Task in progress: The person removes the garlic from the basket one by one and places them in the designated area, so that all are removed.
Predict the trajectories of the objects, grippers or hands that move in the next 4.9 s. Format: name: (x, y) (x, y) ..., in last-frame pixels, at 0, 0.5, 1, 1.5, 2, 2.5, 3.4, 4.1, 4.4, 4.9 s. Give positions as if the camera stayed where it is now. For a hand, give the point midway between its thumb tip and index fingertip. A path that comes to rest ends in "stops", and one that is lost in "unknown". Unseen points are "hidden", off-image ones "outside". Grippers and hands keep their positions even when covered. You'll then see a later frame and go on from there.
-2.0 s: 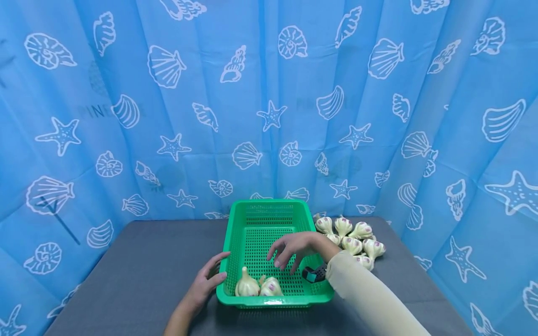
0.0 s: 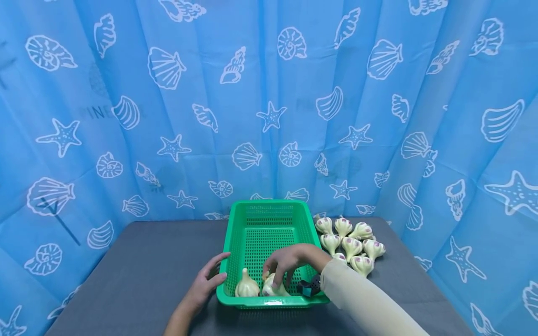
white garlic bulb with purple streaks: (273, 287) (275, 268) (287, 241) (308, 227) (329, 222) (354, 228) (382, 252) (383, 264) stops
right hand: (274, 284) (276, 263) (291, 236) (316, 221) (340, 218) (365, 226) (396, 251) (397, 259) stops

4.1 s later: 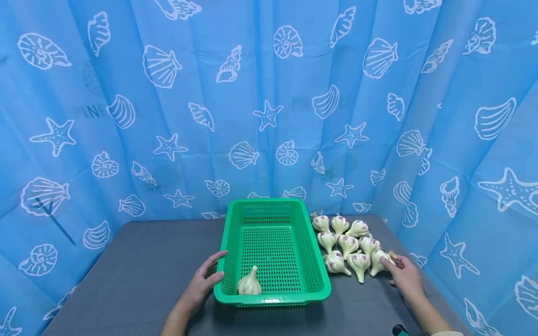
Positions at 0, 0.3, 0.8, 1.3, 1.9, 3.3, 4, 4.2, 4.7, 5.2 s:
right hand: (393, 256) (394, 256) (392, 257) (394, 260) (390, 254) (332, 239) (304, 245) (296, 247) (277, 254) (262, 260)

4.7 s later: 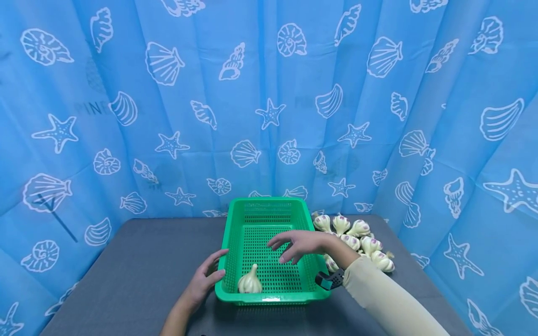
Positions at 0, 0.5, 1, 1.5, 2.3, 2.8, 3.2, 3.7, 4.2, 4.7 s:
white garlic bulb with purple streaks: (250, 283) (250, 283) (250, 283) (249, 284) (259, 282) (264, 277) (268, 265) (278, 248) (295, 233) (312, 231)
right hand: (278, 254) (264, 260) (253, 269) (250, 281) (256, 285) (260, 277) (266, 264) (277, 248) (296, 230) (315, 226)

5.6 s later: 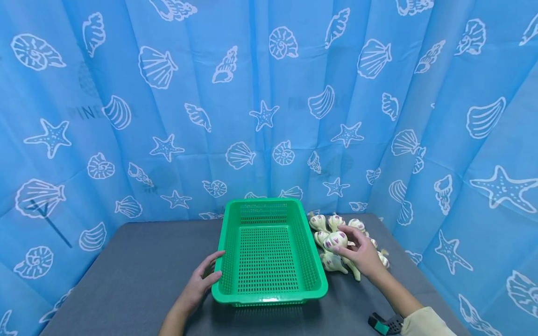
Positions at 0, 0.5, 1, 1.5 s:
white garlic bulb with purple streaks: (336, 243) (341, 263) (341, 276) (340, 279)
right hand: (341, 238) (344, 257) (342, 271) (341, 275)

